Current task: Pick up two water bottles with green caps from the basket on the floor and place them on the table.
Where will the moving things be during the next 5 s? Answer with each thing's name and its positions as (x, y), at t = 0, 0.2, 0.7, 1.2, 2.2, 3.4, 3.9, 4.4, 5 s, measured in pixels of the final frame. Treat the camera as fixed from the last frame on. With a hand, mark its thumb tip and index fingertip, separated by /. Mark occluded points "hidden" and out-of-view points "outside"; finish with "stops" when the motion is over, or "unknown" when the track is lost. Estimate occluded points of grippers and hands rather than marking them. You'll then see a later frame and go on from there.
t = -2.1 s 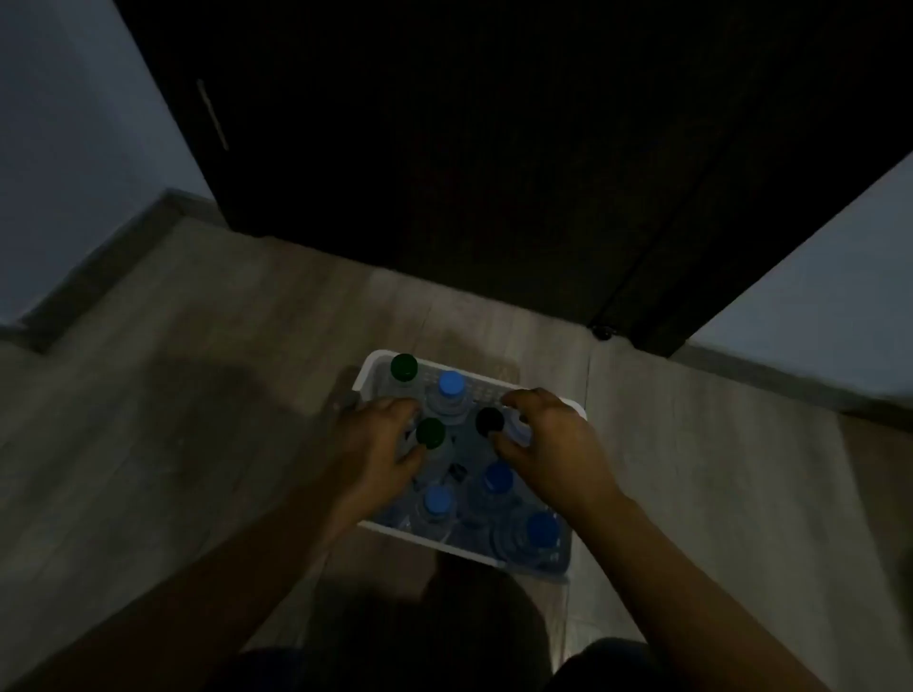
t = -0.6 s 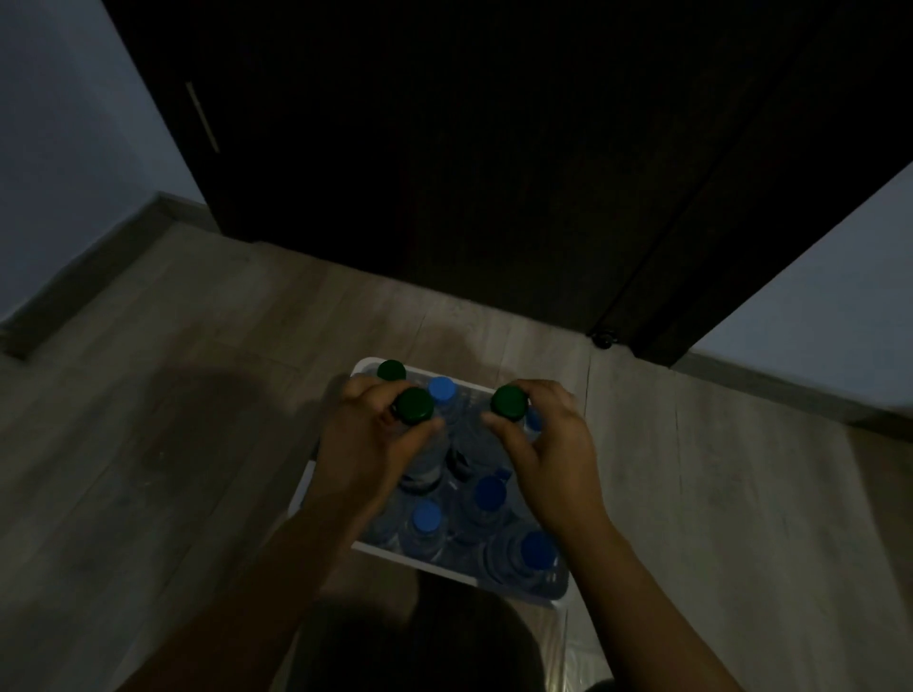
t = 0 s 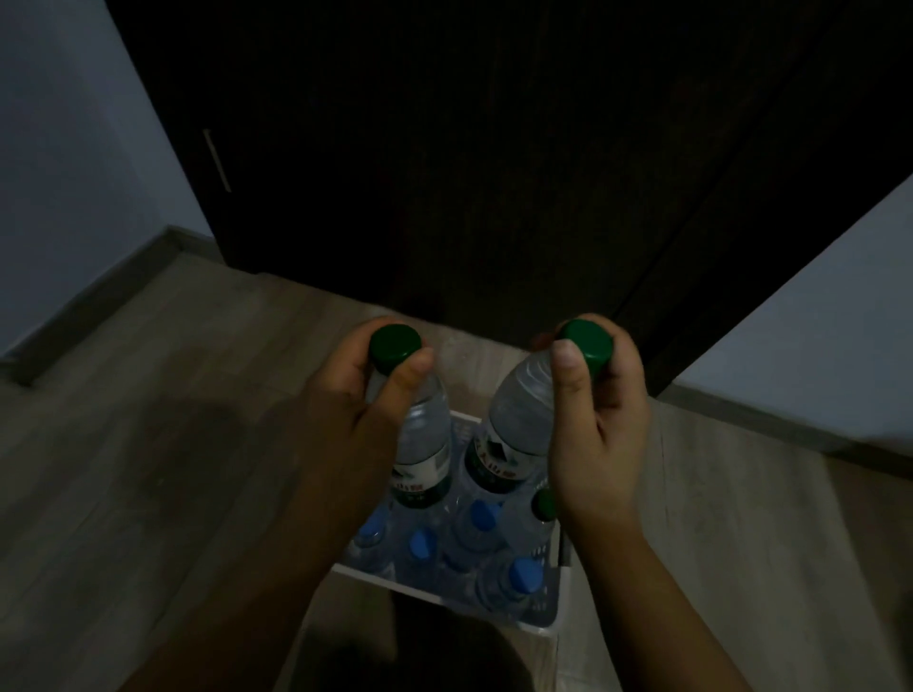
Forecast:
green-capped water bottle: (415, 432) (416, 368) hidden hidden hidden hidden hidden hidden hidden
green-capped water bottle: (522, 417) (556, 354) hidden hidden hidden hidden hidden hidden hidden
left hand: (422, 348)/(428, 352) (444, 259)/(442, 269) unknown
right hand: (564, 341)/(549, 332) (605, 257)/(578, 262) unknown

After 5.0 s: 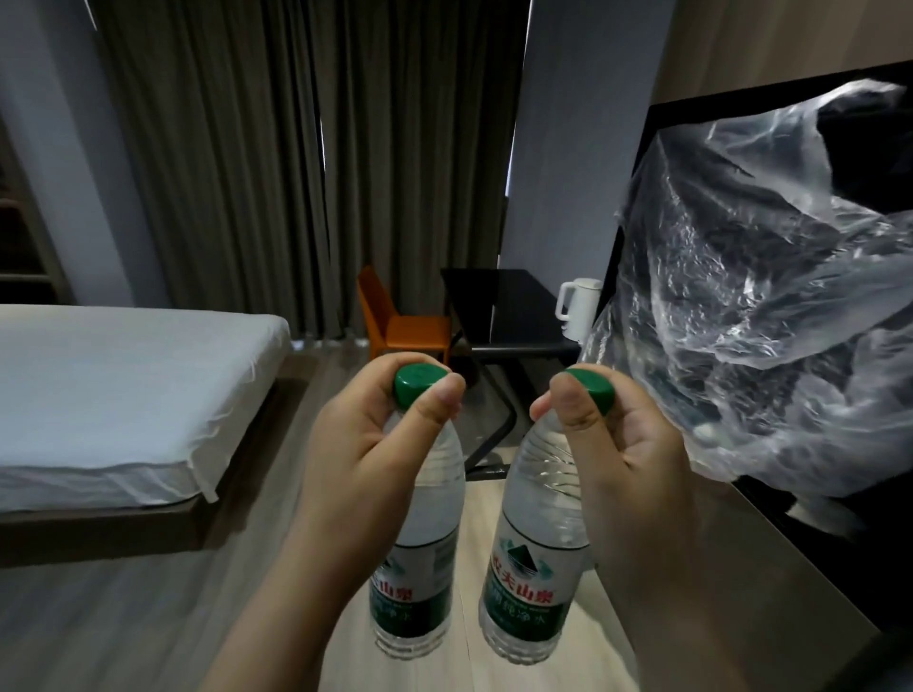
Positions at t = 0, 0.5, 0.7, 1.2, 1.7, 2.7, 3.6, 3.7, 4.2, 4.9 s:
green-capped water bottle: (419, 521) (436, 358) (444, 320) (421, 284) (402, 250) (414, 227) (429, 224) (435, 223) (457, 245) (471, 263)
green-capped water bottle: (541, 524) (502, 341) (501, 301) (461, 269) (432, 241) (433, 219) (444, 219) (450, 219) (470, 230) (481, 252)
left hand: (454, 382)/(462, 393) (454, 274)/(458, 286) (456, 244)/(459, 258) (428, 227)/(431, 237) (409, 206)/(411, 212) (418, 199)/(420, 202) (434, 201)/(435, 203) (441, 202)/(441, 204) (461, 227)/(462, 225) (473, 247)/(474, 247)
right hand: (569, 385)/(546, 401) (510, 269)/(500, 284) (505, 241)/(498, 253) (461, 222)/(456, 233) (434, 206)/(432, 216) (433, 199)/(433, 204) (446, 205)/(447, 209) (452, 207)/(453, 210) (470, 222)/(473, 225) (484, 247)/(487, 248)

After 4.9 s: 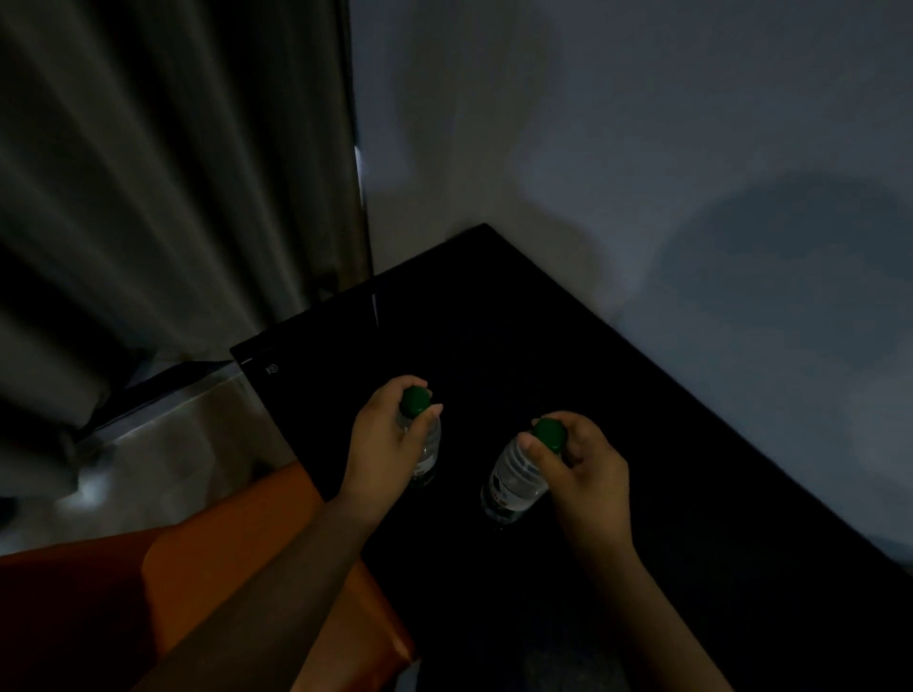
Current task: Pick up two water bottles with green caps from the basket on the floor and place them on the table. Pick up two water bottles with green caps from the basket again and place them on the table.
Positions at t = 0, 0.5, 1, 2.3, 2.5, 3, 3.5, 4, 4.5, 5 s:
green-capped water bottle: (424, 439) (435, 424) (436, 426) (430, 424) (430, 424) (430, 424) hidden hidden hidden hidden
green-capped water bottle: (519, 474) (519, 437) (511, 429) (521, 430) (521, 430) (521, 430) hidden hidden hidden hidden
left hand: (433, 406)/(428, 389) (444, 393)/(441, 377) (445, 395)/(443, 380) (511, 510)/(509, 462) (527, 562)/(526, 512) outside outside unknown
right hand: (525, 437)/(537, 427) (526, 402)/(536, 391) (517, 396)/(529, 384) (602, 556)/(612, 522) (616, 610)/(633, 559) outside unknown

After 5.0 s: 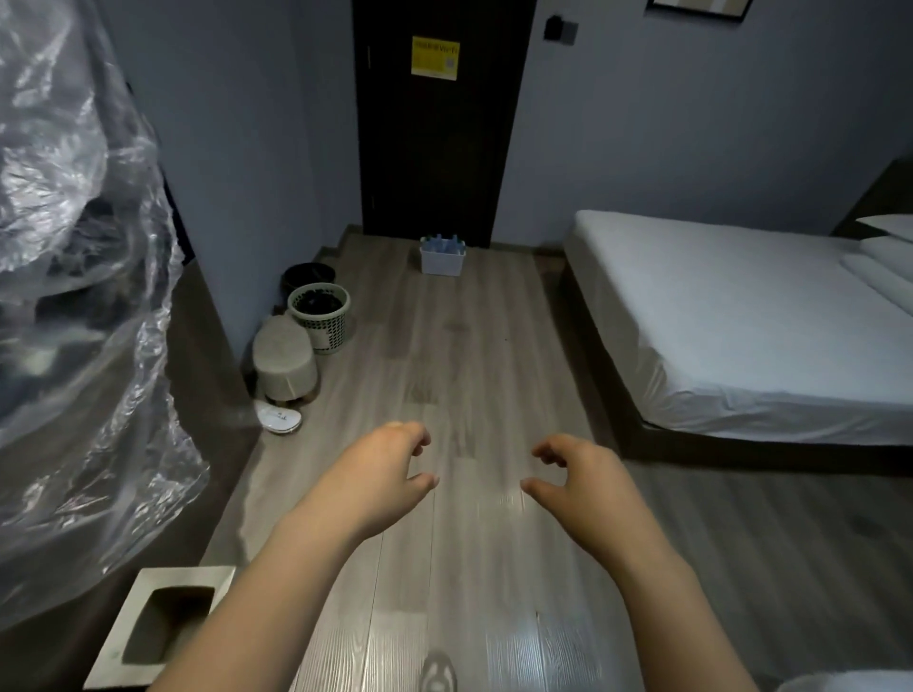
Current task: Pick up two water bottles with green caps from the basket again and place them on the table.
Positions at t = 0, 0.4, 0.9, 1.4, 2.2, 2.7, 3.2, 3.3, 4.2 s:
left hand: (440, 465)/(434, 432) (450, 319)/(442, 304) (447, 238)/(441, 230) (436, 170)/(434, 165) (449, 135)/(446, 132) (438, 123)/(438, 119) (442, 121)/(443, 117) (445, 121)/(445, 118) (444, 160)/(442, 159)
right hand: (520, 476)/(529, 443) (510, 333)/(514, 313) (485, 255)/(488, 243) (465, 183)/(468, 176) (469, 144)/(472, 139) (458, 127)/(461, 123) (463, 130)/(464, 127) (465, 130)/(466, 128) (468, 167)/(470, 167)

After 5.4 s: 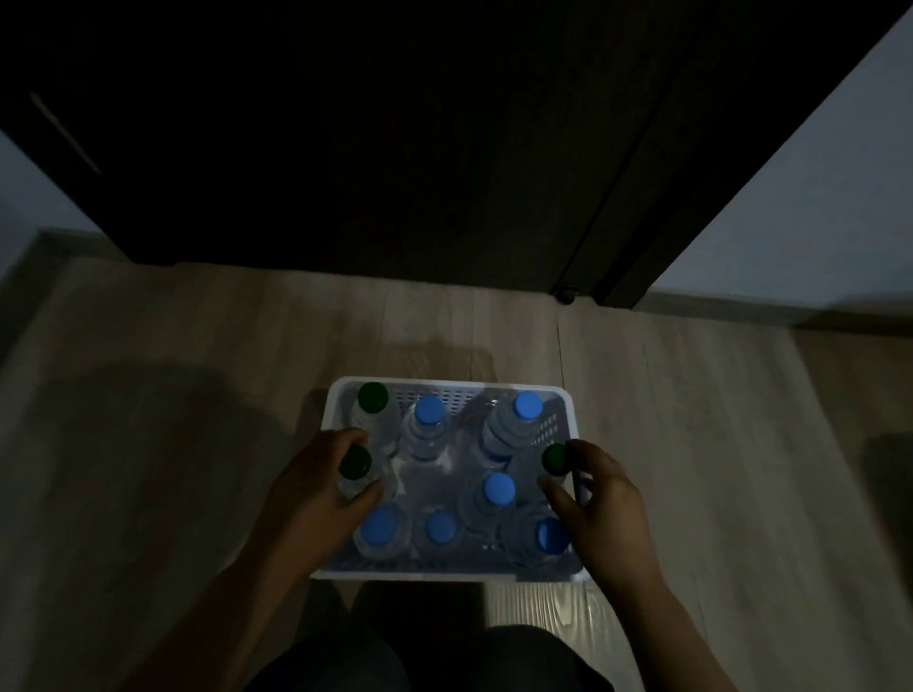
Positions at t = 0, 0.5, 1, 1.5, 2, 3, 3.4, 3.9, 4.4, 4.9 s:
green-capped water bottle: (362, 474) (362, 473) (363, 473) (356, 446) hidden hidden hidden hidden hidden hidden
green-capped water bottle: (539, 471) (538, 472) (541, 476) (558, 456) outside hidden hidden hidden hidden hidden
left hand: (382, 483)/(368, 432) (379, 470)/(372, 438) (384, 468)/(372, 440) (376, 409)/(362, 403) unknown
right hand: (541, 477)/(555, 443) (529, 469)/(542, 438) (533, 467)/(544, 448) (569, 416)/(573, 393) unknown

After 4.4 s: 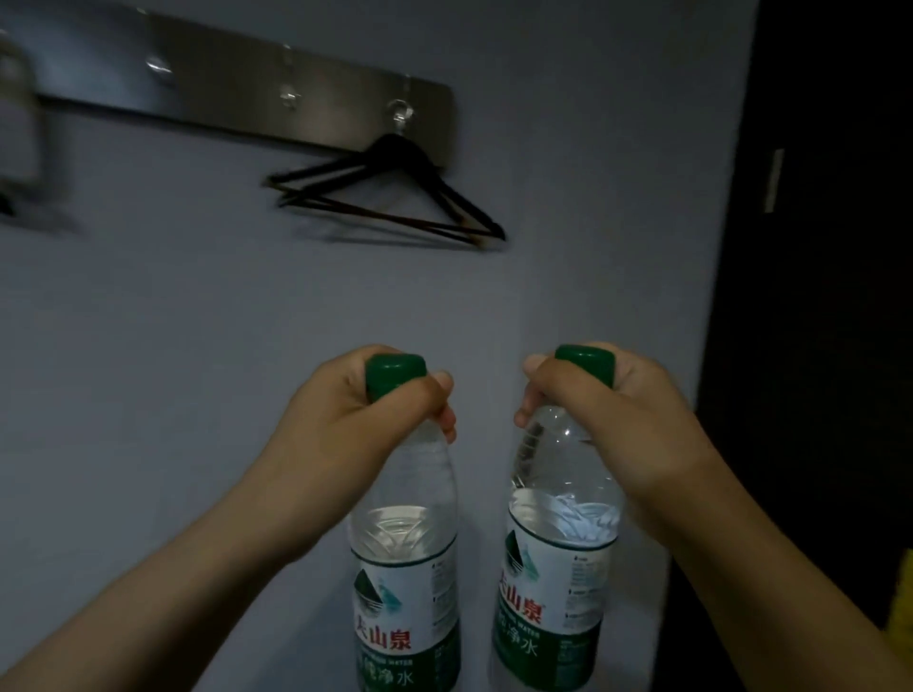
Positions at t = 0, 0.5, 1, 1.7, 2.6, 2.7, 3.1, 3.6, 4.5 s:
green-capped water bottle: (404, 542) outside hidden hidden hidden hidden hidden hidden hidden
green-capped water bottle: (559, 531) outside hidden hidden hidden hidden hidden hidden hidden
left hand: (449, 373)/(449, 408) outside unknown
right hand: (528, 357)/(524, 397) outside unknown

